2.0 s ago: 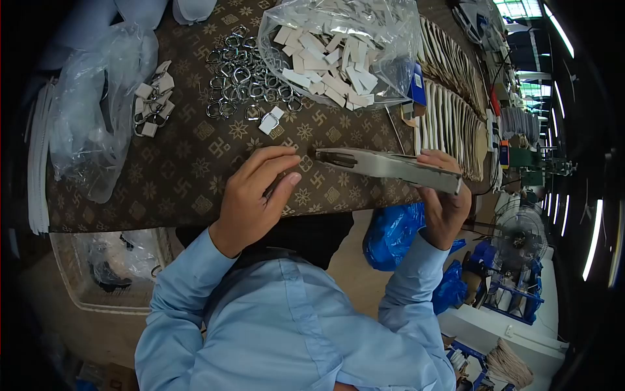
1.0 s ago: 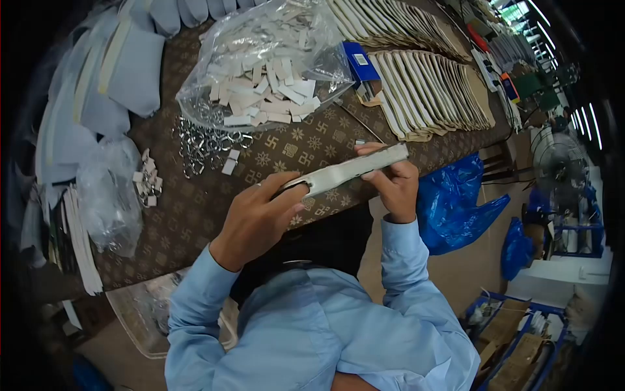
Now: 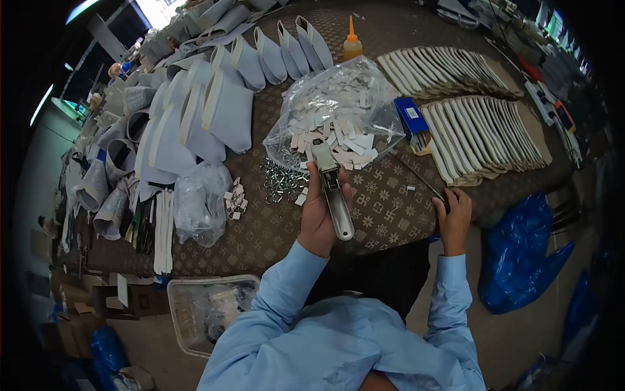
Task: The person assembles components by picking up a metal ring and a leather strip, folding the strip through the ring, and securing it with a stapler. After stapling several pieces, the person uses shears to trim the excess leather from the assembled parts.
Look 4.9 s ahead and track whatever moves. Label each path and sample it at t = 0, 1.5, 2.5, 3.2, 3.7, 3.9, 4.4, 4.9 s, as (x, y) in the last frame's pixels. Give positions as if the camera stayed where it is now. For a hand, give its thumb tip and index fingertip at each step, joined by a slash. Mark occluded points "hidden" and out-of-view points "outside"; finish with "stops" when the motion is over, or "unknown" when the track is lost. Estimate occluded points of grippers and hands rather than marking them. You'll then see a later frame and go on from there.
grey metal plier stapler: (329, 179) (296, 162) (293, 163) stops
thin metal stapler spring rod: (420, 178) (417, 198) (417, 199) (421, 199) stops
left hand: (309, 170)/(327, 161) (265, 167)/(286, 146) (261, 175)/(280, 150) (259, 176)/(273, 151) stops
right hand: (446, 195)/(452, 186) (471, 228)/(471, 221) (473, 228)/(471, 223) (476, 227)/(472, 223) (478, 224)/(473, 221) (478, 224)/(471, 223) (476, 223)/(469, 222) (477, 227)/(467, 227)

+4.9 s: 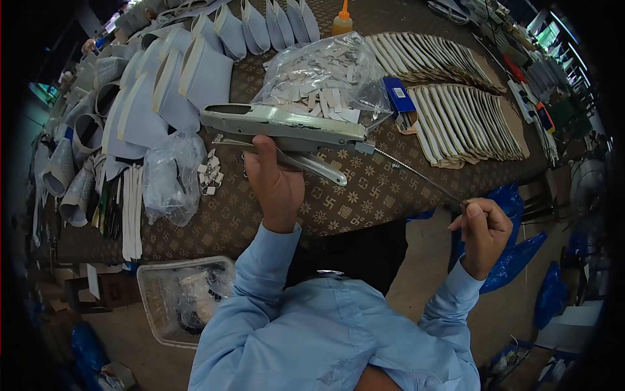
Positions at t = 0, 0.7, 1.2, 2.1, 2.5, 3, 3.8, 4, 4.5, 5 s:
grey metal plier stapler: (285, 129) (285, 129) (287, 129) (310, 175) (315, 201) (311, 203) (294, 202) (290, 201) (309, 177) (302, 164)
thin metal stapler spring rod: (419, 175) (419, 175) (417, 178) (381, 222) hidden hidden hidden hidden hidden hidden
left hand: (252, 141)/(263, 118) (248, 145)/(262, 115) (255, 141)/(266, 117) (278, 172)/(305, 157) (323, 197)/(318, 178) (282, 203)/(310, 186) (260, 215)/(292, 186) (253, 210)/(287, 183) (283, 170)/(308, 163) (278, 158)/(292, 151)
right hand: (476, 205)/(465, 204) (475, 203)/(464, 203) (473, 207)/(464, 206) (388, 236)/(386, 216) (358, 238)/(358, 219) (359, 236)/(358, 220) (345, 231)/(343, 213) (346, 235)/(345, 215) (341, 211)/(337, 214) (392, 192)/(385, 189)

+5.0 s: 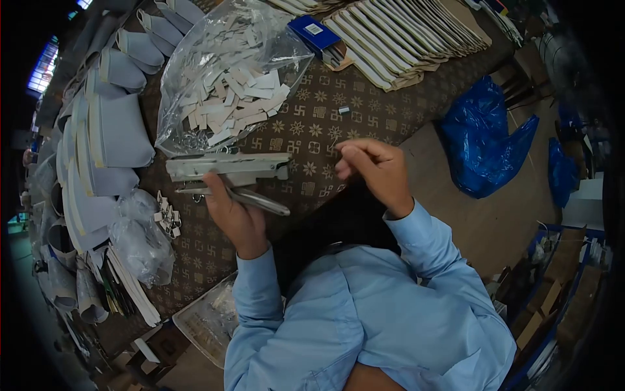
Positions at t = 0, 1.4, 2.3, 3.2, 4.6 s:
grey metal plier stapler: (230, 171) (306, 130) (318, 114) stops
white leather strip threaded through a metal ring: (226, 176) (226, 176) (236, 179) (246, 187) (241, 164)
left hand: (201, 182)/(216, 161) (291, 151)/(297, 137) (237, 189)/(226, 182) (249, 197)/(239, 176) (237, 178)/(232, 162)
right hand: (344, 151)/(336, 150) (329, 147)/(314, 110) (245, 173)/(241, 162) (251, 190)/(248, 181) (247, 180)/(238, 151)

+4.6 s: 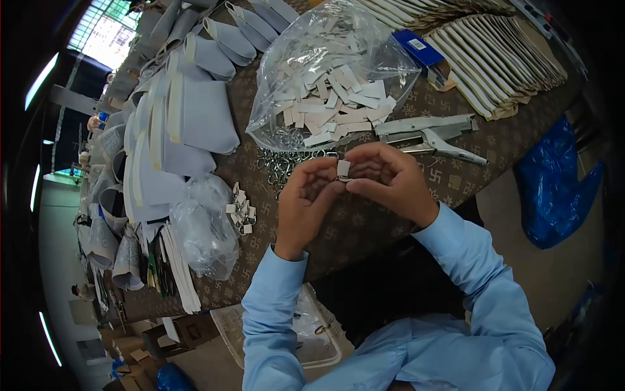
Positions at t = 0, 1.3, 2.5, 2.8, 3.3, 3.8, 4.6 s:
grey metal plier stapler: (428, 132) (428, 132) (428, 132) (424, 140) (422, 144) (425, 151) (424, 137)
white leather strip threaded through a metal ring: (343, 170) (345, 174) (394, 187) (371, 169) (375, 166) (375, 168) (258, 215)
left hand: (339, 184)/(336, 166) (342, 183)/(343, 172) (386, 187)/(383, 181) (370, 171)/(366, 166) (373, 171)/(370, 167) (372, 172)/(369, 166) (257, 223)/(251, 211)
right hand: (352, 188)/(345, 155) (354, 175)/(353, 170) (418, 184)/(413, 172) (439, 169)/(440, 120) (434, 171)/(439, 123) (437, 175)/(448, 136) (452, 145)/(445, 113)

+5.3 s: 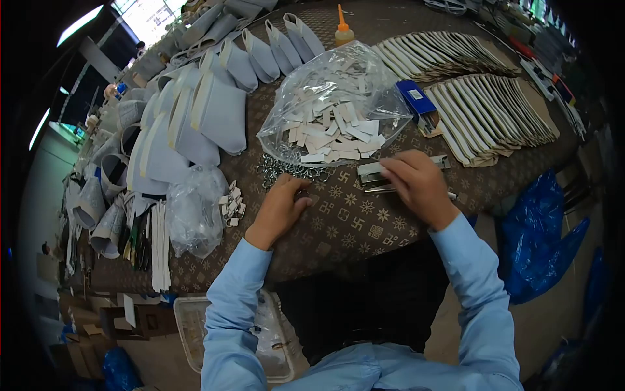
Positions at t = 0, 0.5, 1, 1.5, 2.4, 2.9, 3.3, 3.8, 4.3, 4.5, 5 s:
white leather strip: hidden (346, 138) (317, 159) (326, 164) (330, 168) (322, 174) (327, 170) (330, 163) (326, 163) (325, 164) (330, 174)
silver metal ring: hidden hidden (310, 157) (317, 163) (325, 168) (328, 172) (326, 169) (322, 165) (319, 164) (317, 165) (322, 175)
left hand: (309, 200)/(306, 187) (317, 154)/(319, 154) (305, 158)/(317, 154) (309, 162)/(317, 155) (317, 166)/(322, 160) (320, 170)/(324, 165) (319, 168)/(319, 161) (319, 170)/(323, 159) (322, 170)/(322, 162) (323, 170)/(322, 163) (330, 180)/(327, 175)
right hand: (386, 176)/(388, 163) (346, 138)/(355, 133) (327, 164)/(321, 156) (333, 164)/(329, 160) (334, 164)/(331, 162) (333, 168)/(330, 169) (327, 175)/(326, 166) (335, 168)/(333, 156) (335, 166)/(330, 152) (334, 166)/(329, 152) (361, 168)/(359, 150)

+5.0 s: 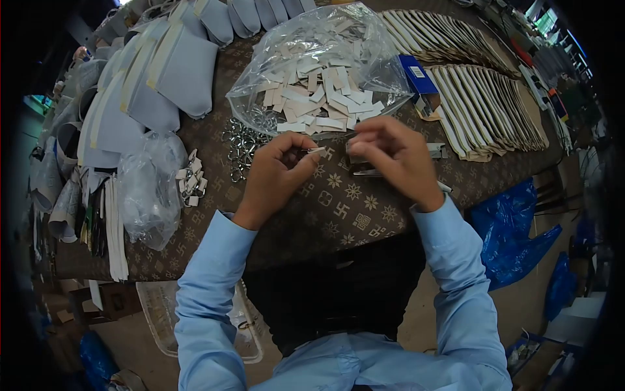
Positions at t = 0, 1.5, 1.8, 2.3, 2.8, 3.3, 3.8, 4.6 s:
white leather strip: (316, 151) (345, 159) (345, 172) (343, 174) (185, 173) hidden hidden hidden
silver metal ring: (306, 152) (338, 157) (336, 171) (335, 175) hidden hidden hidden hidden
white leather strip: hidden hidden hidden hidden hidden (336, 105) (317, 129) (307, 139)
left hand: (316, 159)/(312, 151) (337, 164)/(335, 153) (329, 177)/(329, 167) (341, 185)/(340, 164) (186, 183)/(178, 172) (312, 156)/(307, 141) (285, 134)/(288, 128) (294, 140)/(301, 129)
right hand: (359, 149)/(358, 126) (396, 182)/(423, 155) (400, 180)/(419, 136) (401, 179)/(419, 137) (367, 135)/(372, 119) (341, 111)/(343, 107) (328, 133)/(317, 122) (316, 139)/(316, 140)

